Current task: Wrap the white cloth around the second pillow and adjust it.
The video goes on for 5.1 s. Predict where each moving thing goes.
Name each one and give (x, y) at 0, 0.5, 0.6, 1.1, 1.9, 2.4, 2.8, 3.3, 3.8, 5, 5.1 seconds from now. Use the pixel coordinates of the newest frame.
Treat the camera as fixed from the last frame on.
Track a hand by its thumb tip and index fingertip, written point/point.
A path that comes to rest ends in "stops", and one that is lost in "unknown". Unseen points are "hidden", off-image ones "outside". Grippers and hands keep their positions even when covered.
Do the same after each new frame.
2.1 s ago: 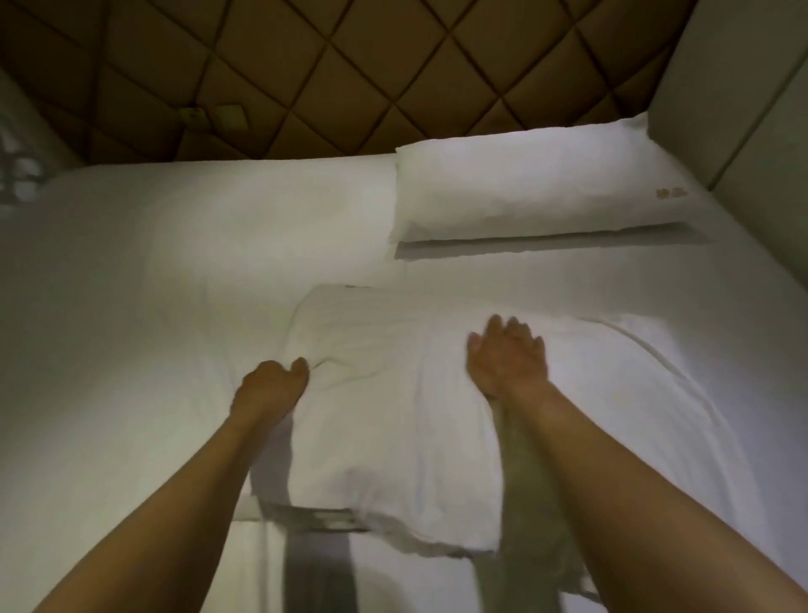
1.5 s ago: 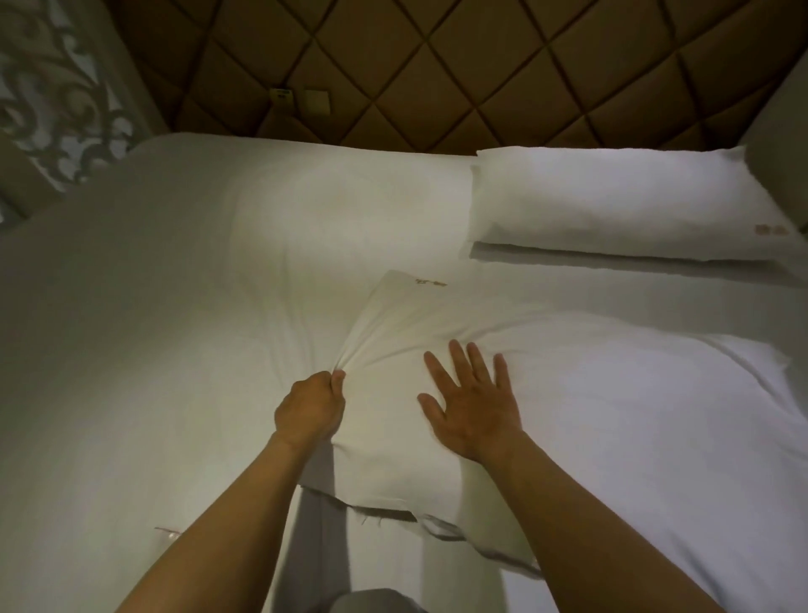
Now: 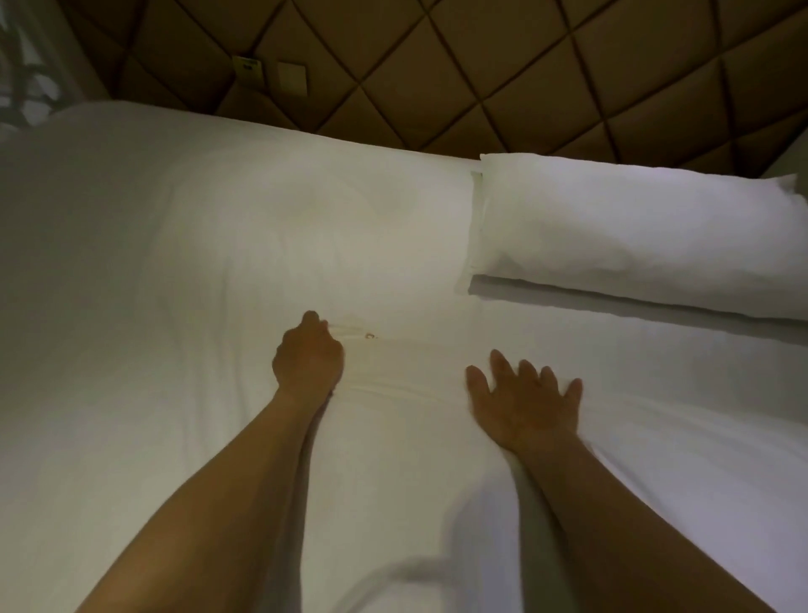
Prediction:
white pillow in white pillowcase: (555, 506) (556, 581) (565, 596) outside outside outside hidden hidden hidden hidden hidden
left hand: (321, 327)/(319, 336) (327, 402)/(313, 438) (295, 403)/(294, 432) (274, 537)/(252, 576) (272, 480)/(289, 519) unknown
right hand: (474, 372)/(495, 351) (488, 409)/(518, 376) (482, 423)/(513, 384) (487, 538)/(506, 467) outside/(456, 559) outside unknown

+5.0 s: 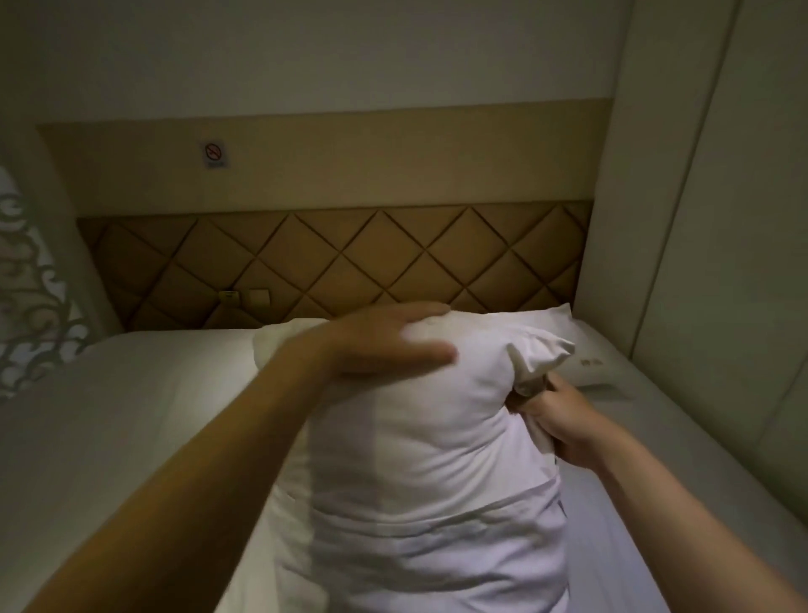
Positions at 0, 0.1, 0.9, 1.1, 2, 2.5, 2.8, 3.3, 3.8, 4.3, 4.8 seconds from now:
white pillow in white pillowcase: (423, 506) (430, 525) (454, 586) (452, 601) outside outside outside outside (458, 574) (463, 556) (472, 528)
left hand: (454, 354)/(451, 316) (491, 386)/(480, 340) (515, 558)/(494, 496) (516, 587)/(503, 513) outside/(514, 579) (498, 601)/(487, 566) outside/(493, 578) outside/(499, 568) (497, 478)/(486, 436) (484, 453)/(481, 448) (497, 439)/(497, 434)
right hand: (504, 398)/(495, 374) (510, 404)/(496, 383) (494, 471)/(488, 464) (507, 466)/(497, 456) (470, 483)/(480, 486) (483, 459)/(482, 463) (469, 484)/(474, 474) (462, 462)/(471, 441) (517, 425)/(526, 433) (498, 424)/(502, 419) (500, 470)/(497, 457)

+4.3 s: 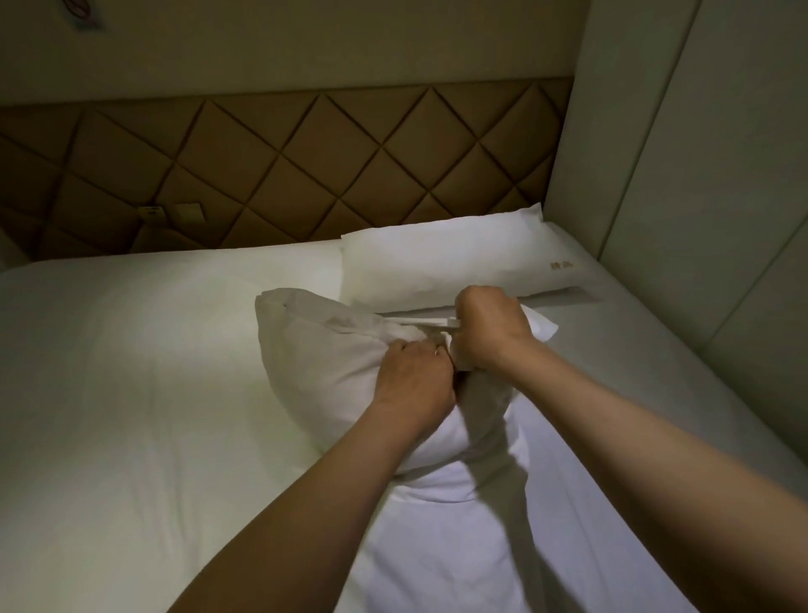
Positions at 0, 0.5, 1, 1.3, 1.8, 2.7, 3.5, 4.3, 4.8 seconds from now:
white pillow in white pillowcase: (423, 480) (435, 447) (423, 427) (412, 427) (418, 433) (434, 426) (432, 424) (413, 410) (424, 400)
left hand: (446, 371)/(443, 366) (462, 353)/(461, 347) (465, 350)/(471, 341) (426, 352)/(418, 345) (388, 334)/(368, 301) (424, 356)/(413, 343) (431, 352)/(420, 331) (392, 354)/(382, 353) (375, 320)/(374, 303)
right hand: (462, 338)/(466, 332) (464, 387)/(461, 374) (481, 368)/(481, 352) (465, 364)/(467, 345) (471, 366)/(472, 353) (417, 337)/(413, 319) (484, 373)/(487, 333) (429, 365)/(431, 359) (473, 326)/(486, 327)

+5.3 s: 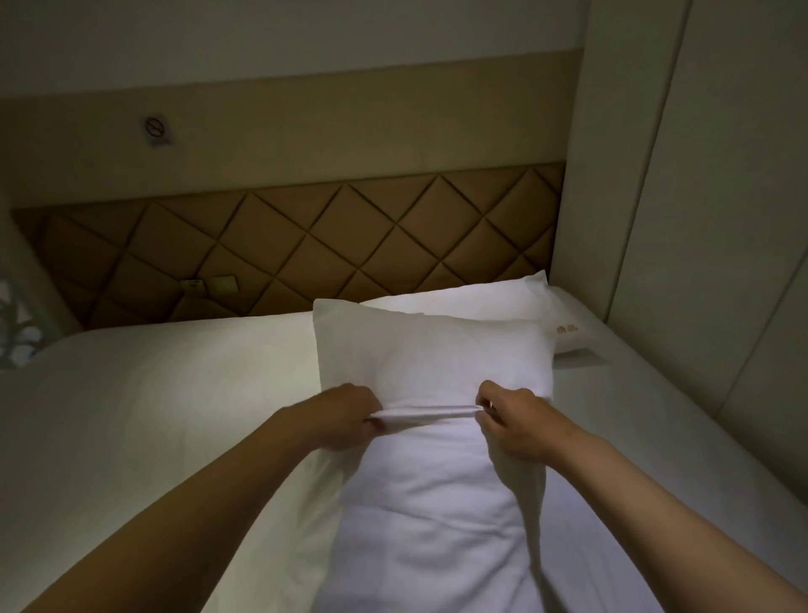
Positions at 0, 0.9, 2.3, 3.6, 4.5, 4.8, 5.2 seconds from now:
white pillow in white pillowcase: (429, 480) (426, 496) (446, 473) (442, 459) (444, 467) (438, 488) (437, 526)
left hand: (385, 429)/(369, 438) (370, 434)/(363, 435) (411, 378)/(396, 391) (431, 377)/(418, 388) (431, 419)/(425, 393) (434, 436)/(428, 407) (438, 502)/(426, 463)
right hand: (479, 410)/(485, 418) (489, 457)/(482, 439) (501, 413)/(501, 409) (517, 413)/(502, 407) (487, 400)/(504, 399) (477, 419)/(506, 399) (487, 461)/(523, 493)

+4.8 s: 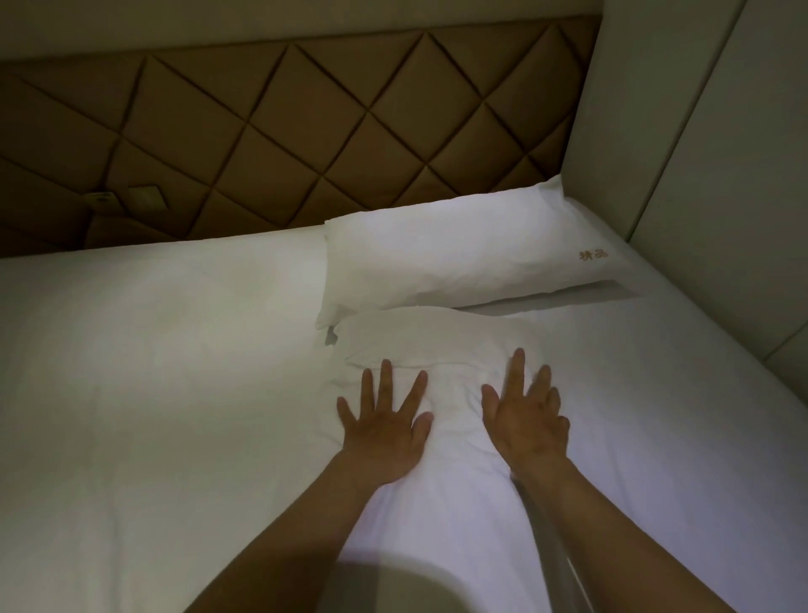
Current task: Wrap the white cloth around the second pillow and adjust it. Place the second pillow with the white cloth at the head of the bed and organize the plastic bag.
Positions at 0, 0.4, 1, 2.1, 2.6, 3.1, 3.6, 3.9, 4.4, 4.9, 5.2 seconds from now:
white pillow in white pillowcase: (436, 487) (436, 546) (366, 600) (345, 452) (338, 455) (345, 439) (255, 328) (180, 248) (197, 306) (198, 312) (212, 297)
left hand: (429, 418)/(420, 376) (440, 527)/(420, 464) outside/(389, 404) (297, 564)/(291, 481) (240, 492)/(186, 449) (204, 437)/(162, 473) (50, 234)/outside (26, 169)/outside (201, 291)/(182, 273) (197, 314)/(181, 296) (205, 402)/(188, 372)
right hand: (487, 390)/(526, 360) (506, 458)/(545, 482) (419, 403)/(447, 379) (463, 534)/(464, 473) (495, 424)/(535, 418) (443, 357)/(510, 347) (392, 223)/(409, 244) (295, 186)/(322, 195) (255, 281)/(274, 259) (260, 303)/(273, 281) (246, 382)/(264, 346)

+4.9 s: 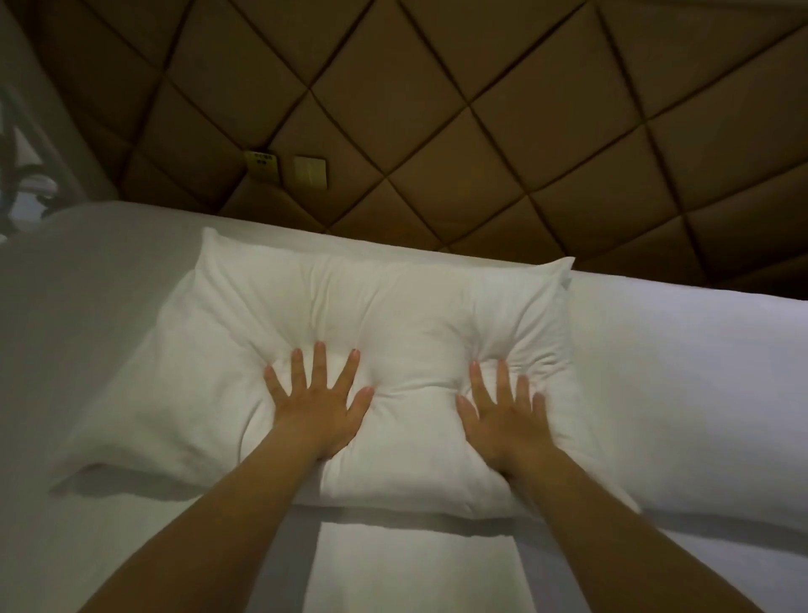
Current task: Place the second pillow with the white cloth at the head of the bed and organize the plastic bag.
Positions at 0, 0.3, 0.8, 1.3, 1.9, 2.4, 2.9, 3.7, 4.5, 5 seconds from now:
white pillow in white pillowcase: (366, 379) (389, 362) (389, 362) (389, 362) (389, 362) (389, 362) (389, 362) (389, 362) hidden hidden
left hand: (368, 388)/(349, 347) (375, 595)/(349, 507) outside outside outside unknown
right hand: (461, 397)/(478, 360) (450, 583)/(476, 499) outside outside outside outside unknown

